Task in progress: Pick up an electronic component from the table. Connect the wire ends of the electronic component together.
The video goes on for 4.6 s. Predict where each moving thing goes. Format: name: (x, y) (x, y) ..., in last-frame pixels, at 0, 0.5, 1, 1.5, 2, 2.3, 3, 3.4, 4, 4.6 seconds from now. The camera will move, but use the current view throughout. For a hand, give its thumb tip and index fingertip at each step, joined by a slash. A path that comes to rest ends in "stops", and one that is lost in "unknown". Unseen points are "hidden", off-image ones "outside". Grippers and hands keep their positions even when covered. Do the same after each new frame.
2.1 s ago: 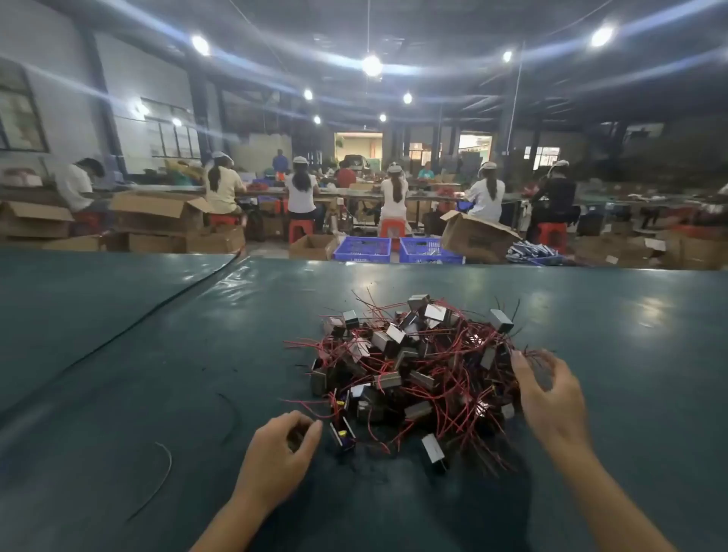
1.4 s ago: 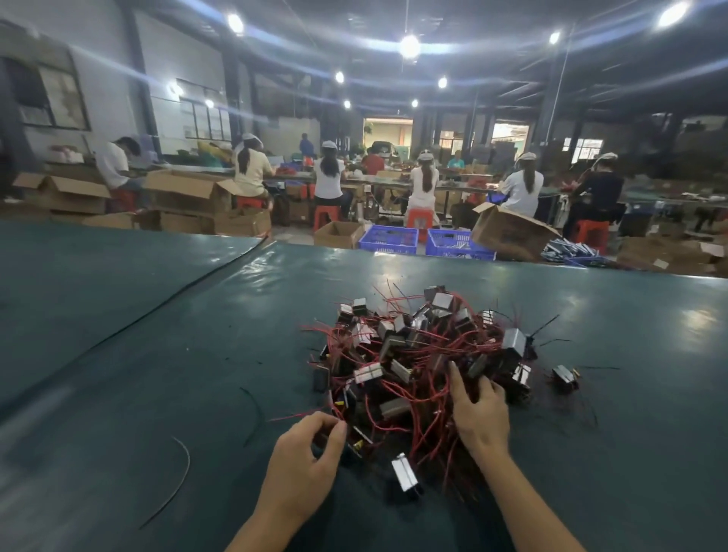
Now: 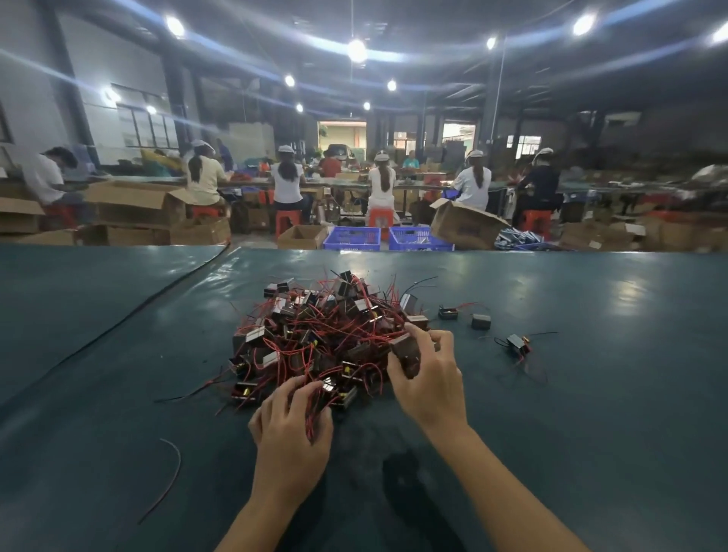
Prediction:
pile of red-wired components: (318, 339) (336, 343) stops
black box component with wires: (404, 349) (378, 392) (374, 401) (383, 411) (397, 441) (397, 434) (387, 440) (387, 447) hidden hidden
small wired component with yellow part: (518, 346) (518, 346) (517, 342) (457, 337) (460, 342) (460, 342) (460, 342) (458, 344) (475, 385) (482, 346)
left hand: (327, 413)/(323, 385) (367, 376)/(396, 390) (359, 397)/(380, 399) (370, 409)/(385, 405) (387, 426)/(399, 428) (379, 412)/(388, 421) (390, 415)/(394, 405) (396, 414)/(397, 395) (400, 427)/(410, 419) (400, 430)/(412, 422)
right hand: (393, 353)/(406, 325) (371, 418)/(377, 382) (509, 366)/(513, 372) (440, 355)/(438, 362) (400, 412)/(394, 423) (411, 407)/(405, 422) (454, 368)/(449, 361) (466, 372)/(460, 374) (483, 407)/(481, 391) (494, 345)/(489, 370)

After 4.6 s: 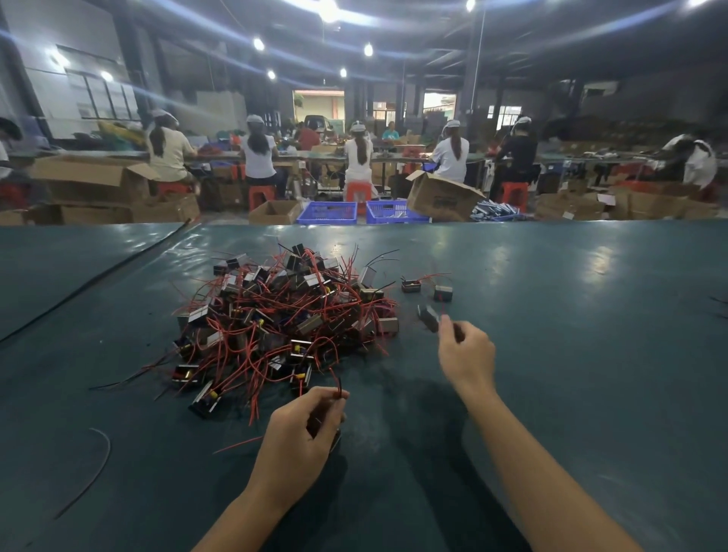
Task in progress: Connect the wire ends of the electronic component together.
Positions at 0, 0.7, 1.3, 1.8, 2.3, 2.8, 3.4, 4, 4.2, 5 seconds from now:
black box component with wires: hidden hidden hidden hidden hidden (320, 438) (318, 442) (317, 446) (318, 447) (333, 445)
black box component with wires: hidden (375, 362) (326, 348) (360, 400) (393, 428) (400, 426) (405, 419) (416, 422) stops
small wired component with yellow part: (429, 318) (389, 379) (441, 364) (403, 361) stops
left hand: (341, 407)/(351, 398) (381, 380)/(369, 365) (336, 361)/(331, 361) (368, 412)/(361, 397) (358, 395)/(347, 376) (342, 384)/(326, 391) (339, 387)/(339, 379) (322, 375)/(327, 371) (325, 374)/(331, 371) (343, 384)/(350, 379)
right hand: (445, 316)/(440, 342) (388, 362)/(373, 395) (440, 354)/(423, 374) (371, 370)/(371, 367) (386, 381)/(383, 390) (411, 379)/(405, 362) (423, 373)/(421, 363) (433, 382)/(435, 375) (429, 378)/(432, 367) (432, 363)/(431, 356)

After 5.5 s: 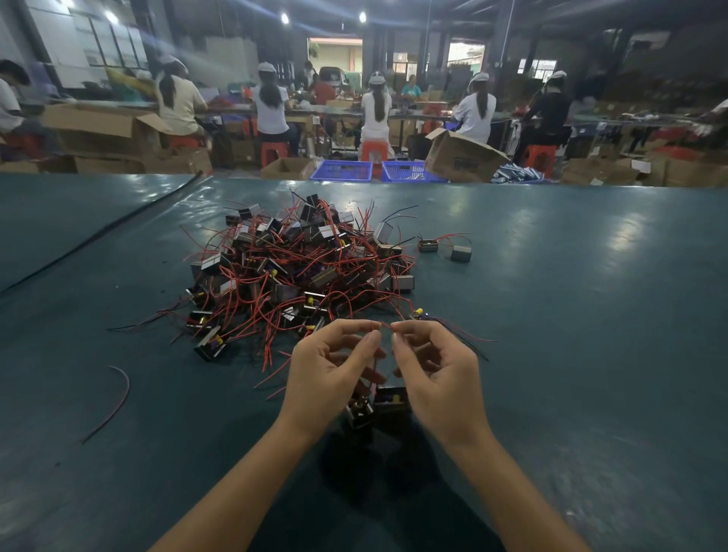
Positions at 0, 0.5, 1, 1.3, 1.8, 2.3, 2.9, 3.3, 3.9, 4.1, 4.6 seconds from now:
left hand: (377, 336)/(381, 329) (368, 325)/(372, 331) (379, 335)/(385, 326) (380, 335)/(384, 335) (380, 334)/(381, 335) (375, 333)/(376, 336) (372, 332)/(374, 332) (371, 331)/(374, 331) (363, 325)/(369, 326) (367, 326)/(371, 328) (379, 334)/(380, 326)
right hand: (394, 336)/(389, 331) (389, 338)/(384, 337) (392, 335)/(385, 337) (385, 341)/(380, 341) (401, 332)/(399, 337) (483, 324)/(481, 358) (433, 340)/(445, 321) (432, 329)/(434, 311) (384, 345)/(390, 339) (390, 336)/(385, 321) (386, 344)/(377, 324)

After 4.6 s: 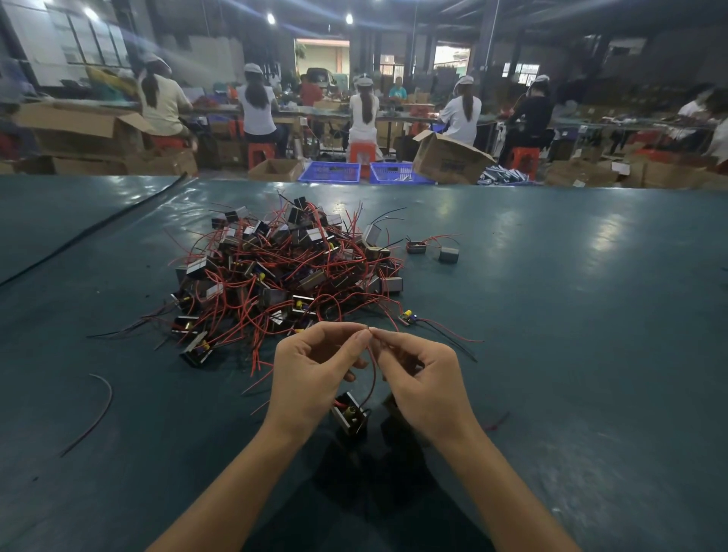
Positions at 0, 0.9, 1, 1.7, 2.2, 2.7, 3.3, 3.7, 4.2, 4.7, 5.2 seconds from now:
black box component with wires: (349, 414) (352, 414) (356, 414) (368, 416) (367, 416) (375, 417) stops
black box component with wires: (392, 406) (383, 416) (383, 418) (394, 434) (395, 435) (397, 435) hidden hidden hidden hidden hidden
left hand: (368, 337)/(369, 328) (362, 332)/(363, 335) (364, 333)/(363, 333) (361, 349)/(354, 353) (351, 337)/(353, 359) (365, 346)/(363, 348) (362, 351)/(359, 365) (374, 355)/(366, 351) (363, 343)/(356, 357) (363, 347)/(360, 354) (362, 337)/(364, 367)
right hand: (375, 346)/(366, 326) (370, 349)/(359, 338) (370, 347)/(361, 342) (363, 352)/(359, 362) (364, 353)/(364, 360) stops

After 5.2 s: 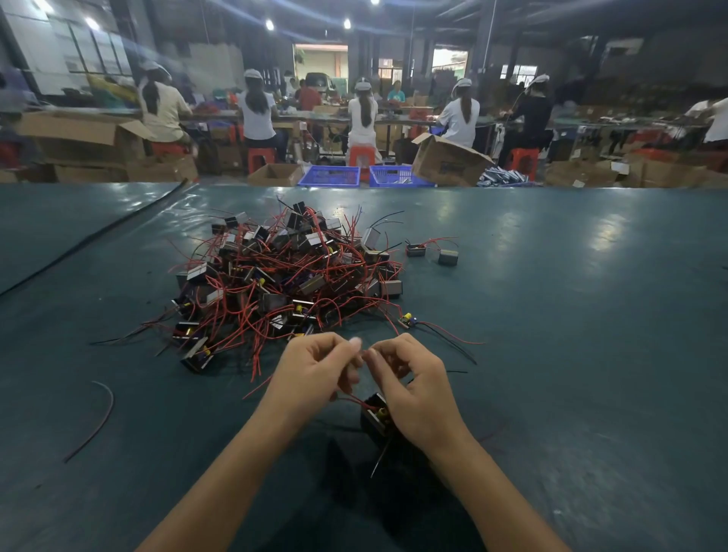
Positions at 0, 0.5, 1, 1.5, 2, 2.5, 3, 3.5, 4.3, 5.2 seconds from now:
black box component with wires: (375, 417) (379, 416) (376, 414) (358, 397) (364, 402) (365, 401) hidden hidden (370, 396) (365, 398)
black box component with wires: hidden hidden (401, 406) (389, 371) (399, 369) (399, 370) (401, 368) (402, 367) (390, 377) (404, 381)
left hand: (361, 341)/(363, 372) (354, 342)/(351, 358) (340, 337)/(336, 364) (308, 324)/(306, 351) (346, 331)/(343, 354) (328, 322)/(329, 359) (418, 416)/(430, 382) (419, 395)/(423, 377) (375, 349)/(378, 333) (373, 345)/(377, 336)
right hand: (367, 353)/(363, 361) (369, 355)/(366, 358) (402, 350)/(422, 399) (413, 337)/(410, 335) (415, 333)/(409, 318) (412, 334)/(408, 317) (412, 334)/(408, 315) (398, 336)/(397, 308) (392, 344)/(387, 318) (370, 352)/(371, 344)

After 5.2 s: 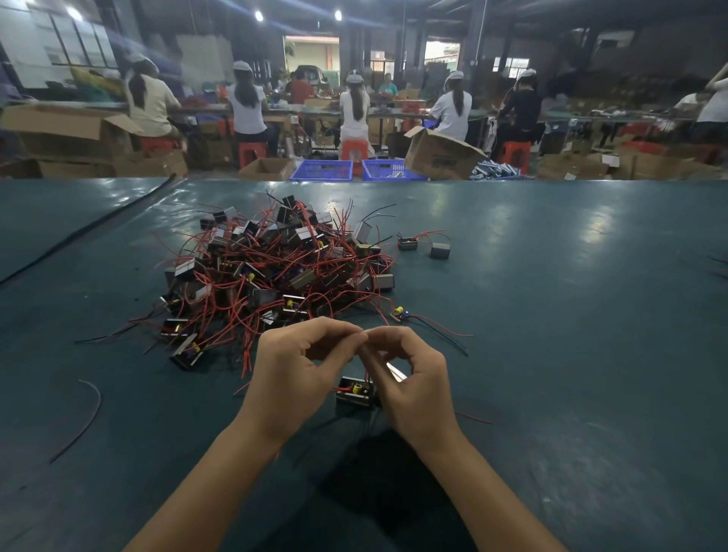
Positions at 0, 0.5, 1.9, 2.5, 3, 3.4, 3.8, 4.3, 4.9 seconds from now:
black box component with wires: (394, 373) (390, 376) (381, 385) (390, 378) (390, 379) (390, 379) hidden hidden hidden
left hand: (362, 337)/(366, 329) (358, 324)/(349, 341) (341, 332)/(332, 360) (348, 346)/(343, 339) (335, 334)/(331, 354) (346, 349)/(346, 343) (338, 343)/(332, 354) (345, 343)/(340, 327) (339, 353)/(327, 355)
right hand: (360, 346)/(360, 337) (355, 347)/(354, 347) (348, 346)/(350, 354) (345, 348)/(341, 353) (348, 349)/(350, 354) (347, 348)/(346, 353) (347, 346)/(347, 354) (361, 335)/(360, 343) (340, 352)/(336, 358)

